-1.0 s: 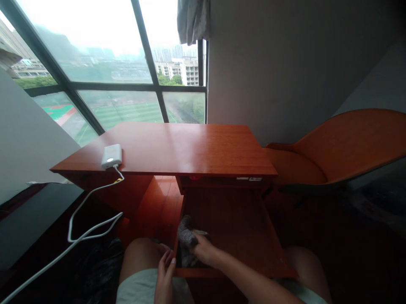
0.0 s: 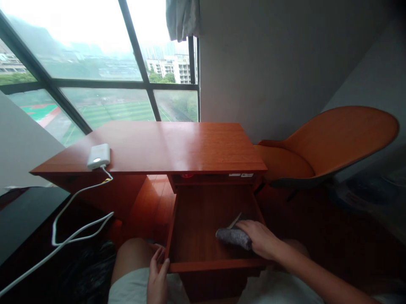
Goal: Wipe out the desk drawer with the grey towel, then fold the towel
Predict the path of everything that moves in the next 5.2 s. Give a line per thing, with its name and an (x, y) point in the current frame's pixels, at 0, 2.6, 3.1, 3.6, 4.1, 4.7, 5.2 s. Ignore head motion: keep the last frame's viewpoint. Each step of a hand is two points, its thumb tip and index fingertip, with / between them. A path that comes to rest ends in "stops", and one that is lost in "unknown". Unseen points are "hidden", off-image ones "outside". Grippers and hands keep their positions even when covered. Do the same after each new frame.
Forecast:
grey patterned towel: (235, 236) (236, 236) (243, 197) (255, 204) (269, 211) (269, 218) (269, 230)
wooden desk drawer: (217, 226) (219, 226) (219, 226) (216, 222) (218, 220) (218, 217) (216, 217)
left hand: (166, 255)/(162, 248) (167, 256)/(163, 247) (167, 254)/(163, 246) (167, 248)/(163, 240) (169, 243)/(164, 235) (168, 238)/(164, 230) (169, 239)/(164, 231)
right hand: (253, 242)/(236, 229) (248, 247)/(242, 250) (253, 207)/(246, 205) unknown

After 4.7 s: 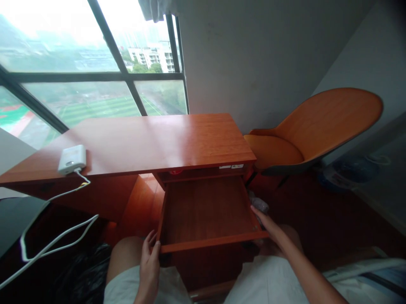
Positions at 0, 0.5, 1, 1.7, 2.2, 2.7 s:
grey patterned towel: (259, 207) (259, 219) (244, 189) (247, 209) (249, 223) (247, 218)
wooden desk drawer: (209, 211) (207, 211) (208, 211) (208, 210) (205, 199) (204, 201)
left hand: (157, 239)/(153, 231) (158, 240)/(154, 231) (158, 239)/(155, 231) (159, 234)/(158, 227) (163, 217)/(163, 210) (163, 217)/(164, 210)
right hand: (253, 206)/(247, 206) (264, 213)/(258, 204) (260, 218)/(261, 208) unknown

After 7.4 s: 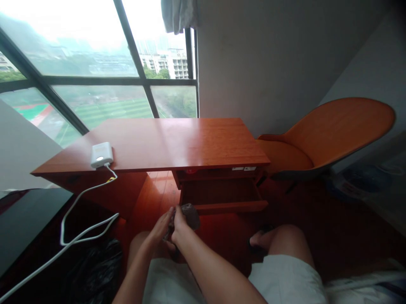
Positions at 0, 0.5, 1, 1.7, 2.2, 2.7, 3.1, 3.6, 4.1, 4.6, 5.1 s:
grey patterned towel: hidden (183, 214) (237, 231) (241, 243) (239, 238) (238, 233) (230, 222) (233, 217) (245, 216) (229, 204) (230, 214)
wooden desk drawer: (221, 196) (221, 196) (221, 192) (218, 185) (220, 181) stops
left hand: (172, 210)/(175, 209) (171, 203)/(179, 209) (181, 204)/(180, 202) (182, 189)/(182, 190) (208, 211)/(207, 209) (236, 247)/(232, 224) (226, 230)/(225, 215) (202, 212)/(204, 213) (222, 220)/(221, 209) (228, 206)/(226, 201) (226, 207)/(228, 200)

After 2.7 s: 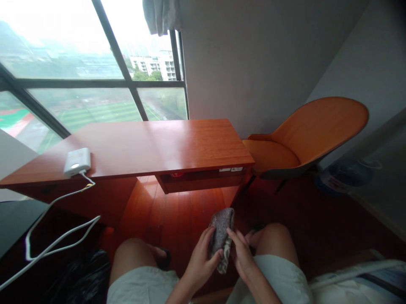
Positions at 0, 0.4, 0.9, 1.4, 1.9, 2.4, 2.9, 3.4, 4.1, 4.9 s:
grey patterned towel: (222, 237) (215, 226) (217, 221) (227, 220) (211, 208) (212, 218) (209, 216) (216, 206) (213, 213) (205, 212)
left hand: (219, 252)/(216, 229) (211, 235)/(210, 219) (186, 218)/(189, 219) (205, 225)/(205, 213) (209, 211)/(208, 205) (207, 212)/(210, 204) (208, 208)/(213, 206) (214, 215)/(214, 207) (200, 198)/(204, 197) (167, 183)/(182, 184)
right hand: (229, 230)/(226, 228) (218, 234)/(219, 217) (246, 204)/(244, 198) (229, 200)/(229, 198) (225, 194)/(231, 182) (208, 210)/(206, 209) (215, 206)/(215, 207) (211, 209)/(206, 208) (227, 200)/(228, 197) (216, 219)/(212, 211)

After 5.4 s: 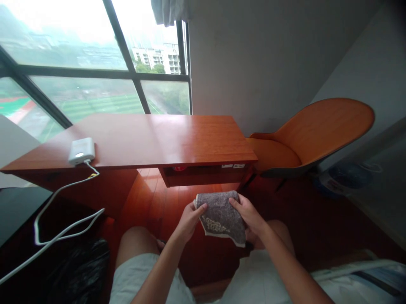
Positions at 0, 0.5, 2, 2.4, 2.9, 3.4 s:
grey patterned towel: (220, 217) (219, 219) (219, 202) (222, 207) (218, 203) (216, 188)
left hand: (206, 205)/(209, 203) (204, 200)/(206, 206) (200, 181)/(201, 181) (209, 202)/(211, 193) (207, 204)/(209, 196) (207, 191)/(205, 181)
right hand: (231, 199)/(227, 197) (234, 201)/(228, 194) (235, 181)/(234, 179) (236, 187)/(225, 192) (230, 201)/(226, 192) (230, 188)/(228, 181)

